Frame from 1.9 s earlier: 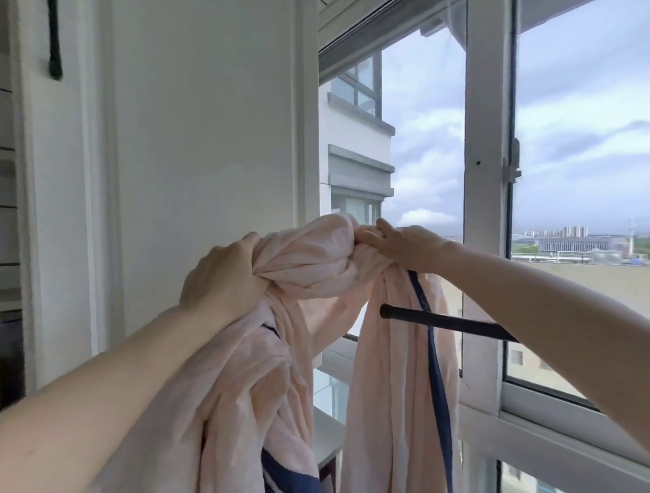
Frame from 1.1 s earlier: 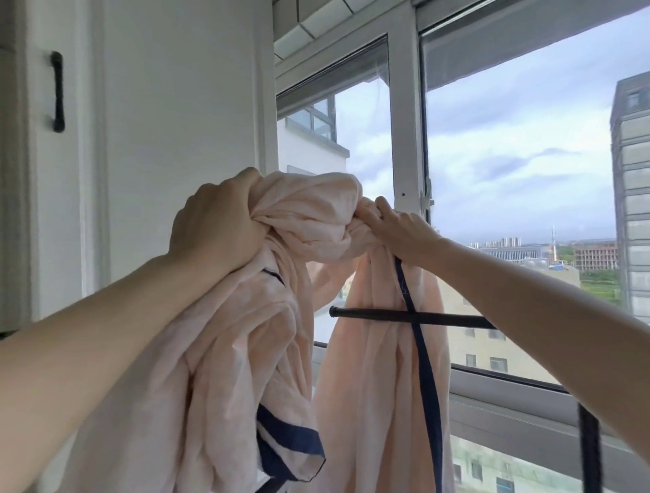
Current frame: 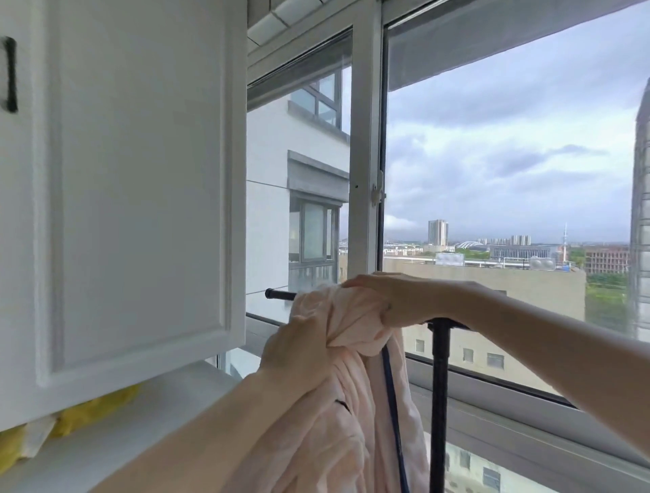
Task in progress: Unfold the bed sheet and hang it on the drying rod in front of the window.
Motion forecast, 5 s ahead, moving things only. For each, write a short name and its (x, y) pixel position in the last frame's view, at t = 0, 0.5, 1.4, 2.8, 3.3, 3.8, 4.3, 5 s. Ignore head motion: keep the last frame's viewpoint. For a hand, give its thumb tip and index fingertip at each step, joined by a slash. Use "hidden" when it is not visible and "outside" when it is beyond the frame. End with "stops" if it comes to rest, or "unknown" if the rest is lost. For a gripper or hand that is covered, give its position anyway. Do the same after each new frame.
pink bed sheet with navy trim: (345, 391) (354, 390) (321, 393) (292, 388) (343, 402) (346, 395) (318, 379) (274, 376)
left hand: (324, 334)/(331, 288) (352, 344)/(345, 314) (297, 342)/(291, 325) (294, 302)/(304, 279) (340, 286)/(332, 298) (339, 289)/(333, 287) (319, 289)/(318, 278) (301, 344)/(306, 349)
right hand: (386, 315)/(342, 287) (384, 300)/(357, 291) (396, 331)/(357, 303) (342, 288)/(355, 244) (389, 283)/(415, 313) (371, 300)/(398, 305) (367, 298)/(390, 293) (279, 329)/(317, 293)

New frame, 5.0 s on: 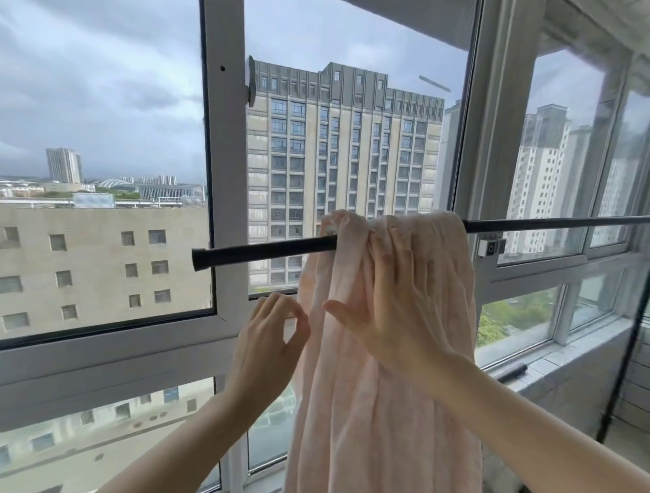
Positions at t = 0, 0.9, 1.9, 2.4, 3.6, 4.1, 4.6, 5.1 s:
pink bed sheet with navy trim: (381, 361) (378, 367) (405, 367) (422, 374) (447, 321) (434, 288) (434, 296) (441, 318)
left hand: (310, 314)/(307, 319) (314, 266)/(326, 270) (371, 302)/(353, 315) (400, 308)/(382, 299) (404, 276)/(385, 277) (377, 214)/(371, 238) (374, 277)/(341, 249) (326, 252)/(336, 252)
right hand: (326, 300)/(376, 227) (411, 280)/(403, 259) (421, 313)/(474, 255) (494, 287)/(495, 271) (494, 172)/(504, 195) (455, 124)/(465, 140) (471, 141)/(483, 157) (483, 199)/(506, 210)

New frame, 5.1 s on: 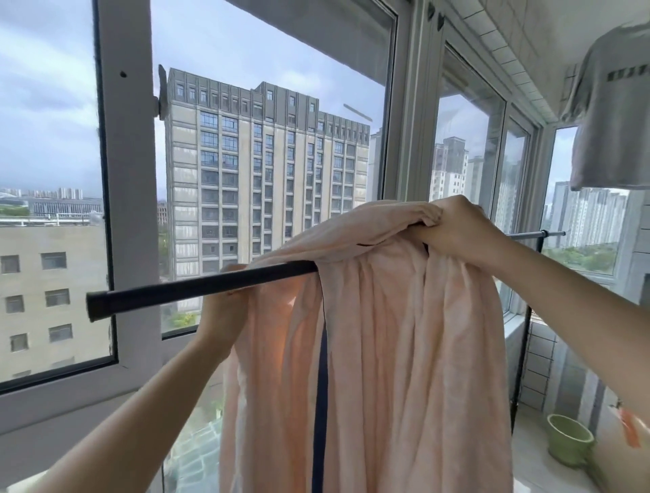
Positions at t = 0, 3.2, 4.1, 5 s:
pink bed sheet with navy trim: (371, 346) (348, 360) (313, 399) (300, 439)
left hand: (251, 282)/(262, 282) (294, 293)/(287, 285) (266, 373)/(281, 337) (242, 474)/(250, 466)
right hand: (403, 225)/(423, 236) (380, 312)/(397, 281) (358, 342)/(319, 282) (344, 489)/(347, 431)

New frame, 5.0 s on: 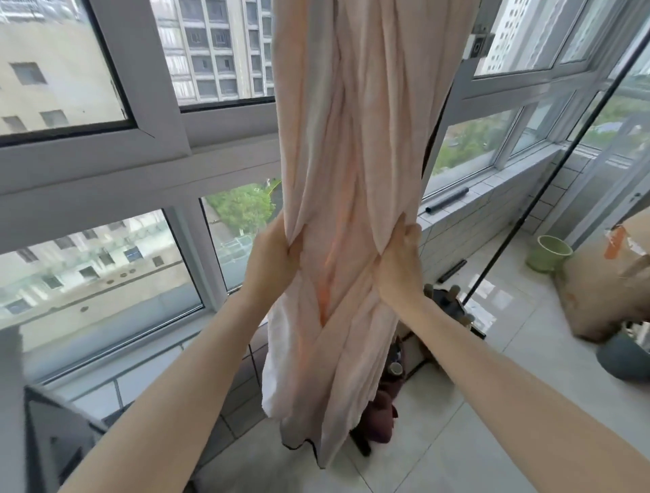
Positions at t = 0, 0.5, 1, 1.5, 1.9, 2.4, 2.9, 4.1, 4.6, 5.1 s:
pink bed sheet with navy trim: (345, 203) (347, 218) (348, 223) (336, 213) (340, 191) (356, 151) (355, 117) (362, 59) (375, 92) (372, 111)
left hand: (291, 227)/(298, 223) (284, 287)/(288, 277) (283, 319)/(285, 310) (291, 241)/(281, 270) (299, 239)/(296, 271) (284, 53)/outside outside outside outside outside
right hand: (385, 244)/(394, 199) (355, 250)/(423, 198) (420, 184)/(443, 149) (351, 268)/(385, 236) (337, 261)/(379, 231) (353, 31)/outside outside outside outside outside

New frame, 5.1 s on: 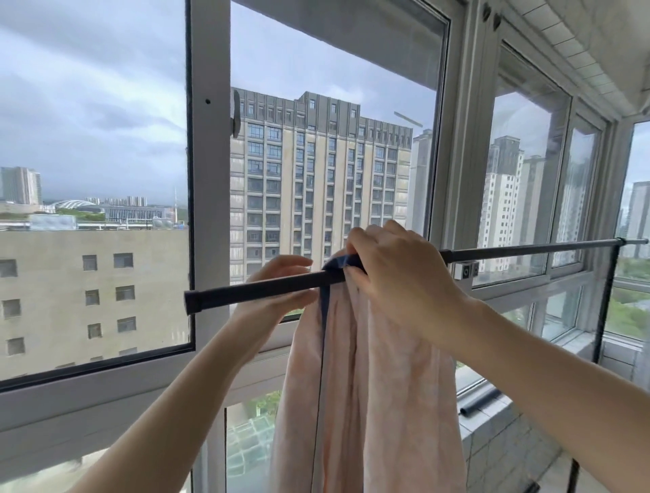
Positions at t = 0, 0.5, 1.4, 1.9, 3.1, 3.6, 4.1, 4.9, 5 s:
pink bed sheet with navy trim: (366, 381) (353, 379) (326, 418) (339, 421) (330, 434) (353, 429) (353, 436) (346, 454) (345, 461)
left hand: (320, 295)/(314, 273) (291, 285)/(277, 275) (223, 358)/(221, 370) (231, 443)/(236, 454) outside outside outside outside outside
right hand: (350, 268)/(358, 256) (288, 214)/(293, 225) (239, 376)/(230, 341) (281, 446)/(293, 429) outside outside outside outside outside

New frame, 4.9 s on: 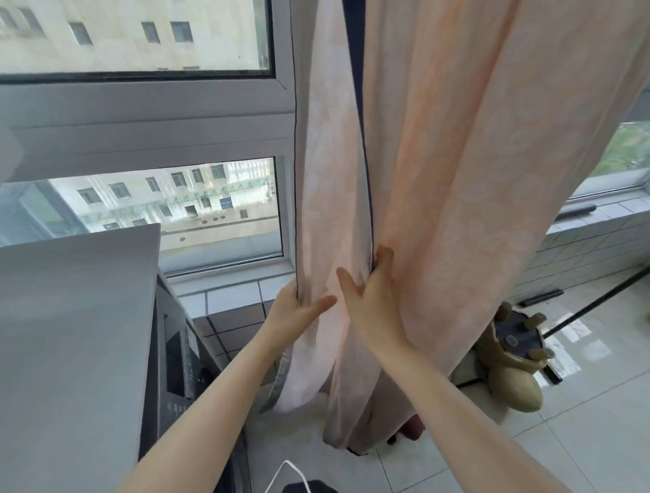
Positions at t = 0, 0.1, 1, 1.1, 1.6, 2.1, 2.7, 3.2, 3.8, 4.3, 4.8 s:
pink bed sheet with navy trim: (437, 193) (436, 197) (435, 185) (431, 181) (441, 174) (472, 122) (497, 56) (548, 40) (548, 58) (561, 46) (574, 39)
left hand: (335, 297)/(329, 285) (331, 276)/(328, 273) (297, 274)/(304, 288) (286, 274)/(297, 284) (287, 251)/(299, 242) (317, 25)/outside outside outside outside outside outside
right hand: (341, 264)/(363, 244) (329, 277)/(353, 258) (303, 308)/(321, 303) (323, 294)/(331, 300) (307, 299)/(313, 270) (365, 134)/(358, 99) outside outside outside outside outside

